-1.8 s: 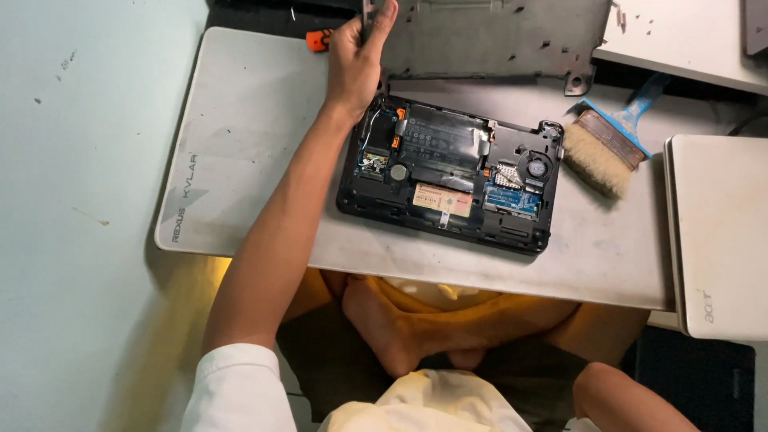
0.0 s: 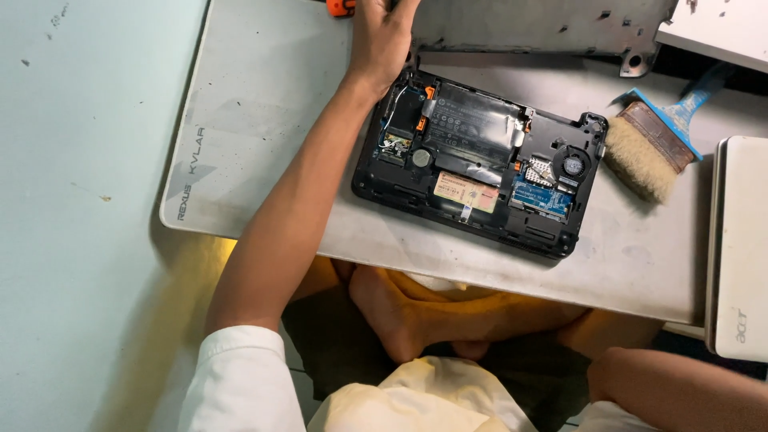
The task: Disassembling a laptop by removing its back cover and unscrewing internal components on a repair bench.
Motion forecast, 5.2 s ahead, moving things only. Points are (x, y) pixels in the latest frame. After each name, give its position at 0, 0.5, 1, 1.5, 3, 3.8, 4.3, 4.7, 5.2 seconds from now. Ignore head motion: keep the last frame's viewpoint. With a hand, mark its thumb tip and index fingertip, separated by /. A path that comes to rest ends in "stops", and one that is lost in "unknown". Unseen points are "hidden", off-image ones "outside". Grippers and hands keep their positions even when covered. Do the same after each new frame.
gray laptop back cover: (534, 22) outside (235, 6) (185, 38) (149, 36) stops
left hand: outside/(403, 28) outside/(414, 12) (202, 88)/(219, 93) (210, 125)/(181, 125) outside/(408, 32) outside/(402, 48) outside/(405, 47) outside/(403, 43) outside/(406, 43)
right hand: outside/(754, 35) (698, 18)/outside (569, 49)/(595, 3) (551, 55)/(571, 14) (582, 45)/(578, 67) (583, 52)/(576, 82) (589, 47)/(580, 75) (580, 49)/(573, 76) (581, 53)/(577, 81)

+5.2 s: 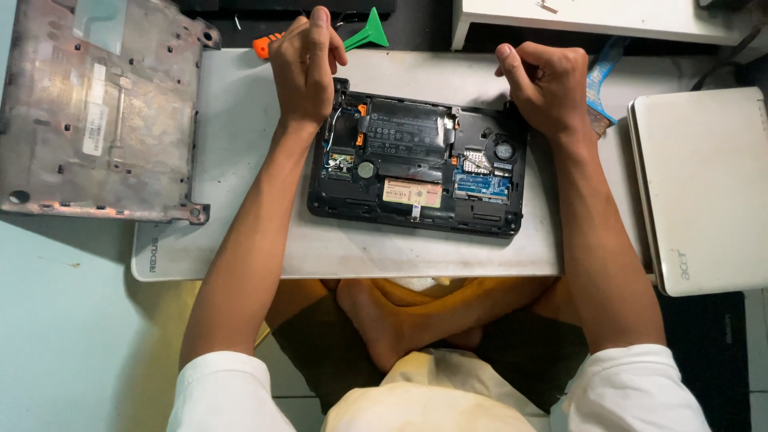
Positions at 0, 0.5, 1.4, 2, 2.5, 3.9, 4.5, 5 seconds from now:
left hand: (322, 18)/(343, 68) (333, 22)/(346, 70) (344, 18)/(353, 69) (343, 18)/(353, 71) (288, 1)/(289, 28) (382, 86)/(354, 103) (370, 48)/(342, 91) outside/(261, 12)
right hand: (499, 50)/(501, 73) (474, 71)/(486, 73) (466, 54)/(471, 68) (467, 58)/(473, 72) (465, 62)/(470, 70) (478, 45)/(484, 49) outside (514, 48)/(515, 43)

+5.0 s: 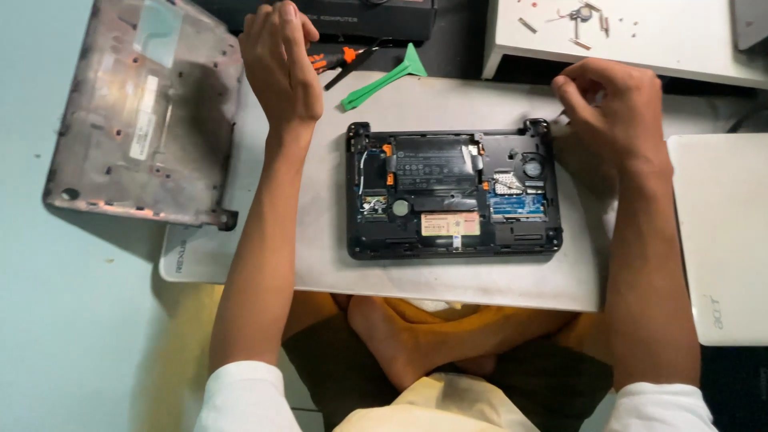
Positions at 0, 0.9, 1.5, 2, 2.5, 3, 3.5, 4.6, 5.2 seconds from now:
orange and black screwdriver: (331, 59) (437, 92) (431, 81) (466, 102) (456, 93) (650, 46) (514, 146) (470, 173) (465, 178)
small metal screwdriver bit: hidden (501, 89) (495, 74) (530, 85) (410, 51) (572, 43) (469, 187) (444, 197) (436, 198)
left hand: (299, 19)/(318, 46) (442, 90)/(436, 90) (434, 83)/(431, 90) (460, 116)/(458, 101) (456, 110)/(448, 100) (444, 147)/(442, 132) (445, 136)/(436, 130) (444, 134)/(427, 126) (439, 132)/(421, 125)
right hand: (558, 87)/(559, 83) (516, 83)/(508, 68) (546, 79)/(541, 97) (467, 118)/(484, 114) (472, 119)/(467, 87) (716, 39)/(669, 60) (524, 104)/(522, 127) (470, 161)/(517, 182) (471, 185)/(477, 174)

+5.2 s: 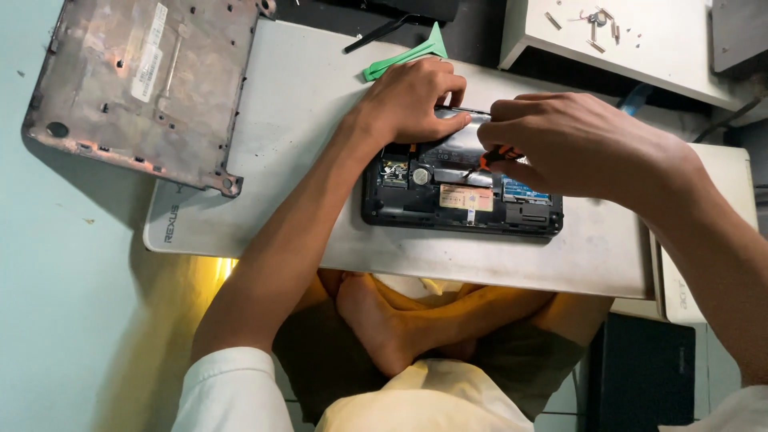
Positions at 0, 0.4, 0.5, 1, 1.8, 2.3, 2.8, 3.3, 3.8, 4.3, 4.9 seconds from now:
orange and black screwdriver: (498, 156) (494, 163) (499, 159) (553, 101) (636, 78) (730, 41) (624, 73) (625, 70) (717, 58) (665, 70) (628, 83)
small metal screwdriver bit: (468, 174) (479, 144) (482, 137) (495, 99) (473, 83) (459, 74) (476, 69) (586, 40) (574, 41) stops
left hand: (464, 114)/(446, 106) (464, 111)/(447, 101) (466, 110)/(450, 101) (494, 88)/(477, 102) (459, 58)/(456, 65) (453, 80)/(451, 71) (472, 66)/(473, 65) (580, 33)/(577, 34) (525, 45)/(527, 42) (412, 7)/(410, 13) (418, 21)/(410, 38)
right hand: (504, 163)/(510, 153) (501, 169)/(490, 155) (506, 166)/(496, 144) (542, 100)/(544, 92) (627, 83)/(628, 58) (707, 23)/outside (618, 62)/(632, 48) (617, 62)/(620, 53) (708, 39)/(691, 38) (649, 57)/(651, 44) (616, 62)/(618, 40)

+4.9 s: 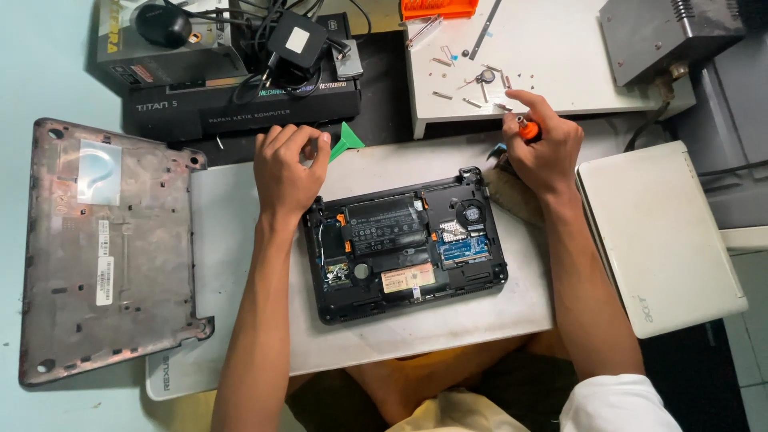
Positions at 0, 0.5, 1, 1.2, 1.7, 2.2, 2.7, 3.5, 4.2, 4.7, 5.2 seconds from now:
orange and black screwdriver: (527, 130) (511, 130) (520, 127) (511, 129) (494, 134) (449, 178) (441, 182) (433, 180) (440, 178) (526, 123) (528, 123)
small metal screwdriver bit: (472, 103) (472, 103) (472, 103) (472, 103) (468, 115) (408, 171) (401, 170) (405, 173) (406, 174) (414, 157) (458, 102)
left hand: (323, 135)/(322, 149) (327, 135)/(326, 149) (328, 136)/(326, 149) (329, 136)/(326, 149) (334, 139)/(331, 152) (399, 175)/(400, 170) (396, 170)/(389, 175) (400, 165)/(394, 174) (399, 165)/(391, 173) (413, 150)/(403, 157) (452, 95)/(447, 98)
right hand: (510, 114)/(506, 94) (497, 123)/(502, 84) (502, 120)/(505, 81) (497, 125)/(498, 84) (475, 124)/(475, 109) (421, 174)/(420, 167) (422, 190)/(416, 165) (422, 185)/(417, 170) (436, 177)/(430, 163) (510, 116)/(514, 110) (508, 118)/(508, 115)

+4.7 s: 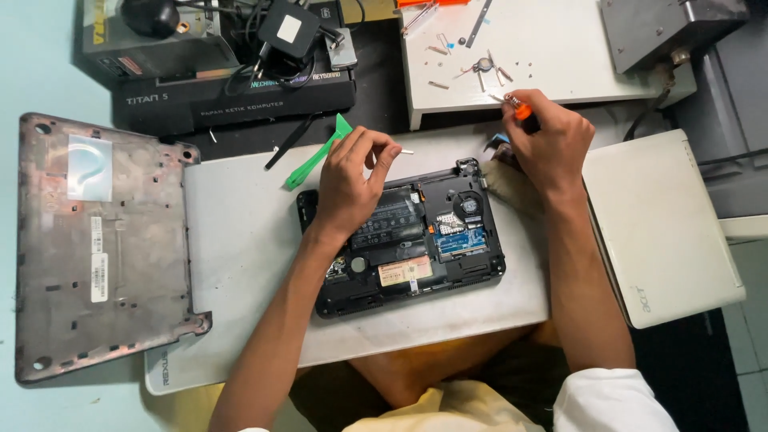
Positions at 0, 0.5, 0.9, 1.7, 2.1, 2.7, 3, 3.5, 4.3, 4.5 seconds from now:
orange and black screwdriver: (522, 112) (524, 112) (467, 154) (446, 172) (482, 172) (466, 227) (433, 245) (404, 248) (455, 143) (452, 146)
small metal screwdriver bit: (407, 151) (447, 92) stops
small metal screwdriver bit: (496, 97) (495, 101) (437, 150) (411, 159) (420, 173) (411, 249) (403, 255) (396, 258) (403, 153) (398, 148)
left hand: (405, 144)/(395, 152) (445, 86)/(440, 88) (432, 153)/(435, 148) (405, 160)/(411, 154) (386, 148)/(390, 124) (382, 150)/(386, 142) (386, 151)/(390, 144) (385, 152)/(389, 145) (386, 160)/(391, 163) (394, 159)/(391, 157)
right hand: (505, 105)/(510, 98) (503, 108)/(503, 104) (442, 154)/(438, 146) (433, 176)/(421, 160) (466, 188)/(456, 163) (463, 243)/(446, 225) (432, 253)/(438, 239) (411, 240)/(449, 241) (432, 164)/(433, 144) (426, 159)/(431, 140)

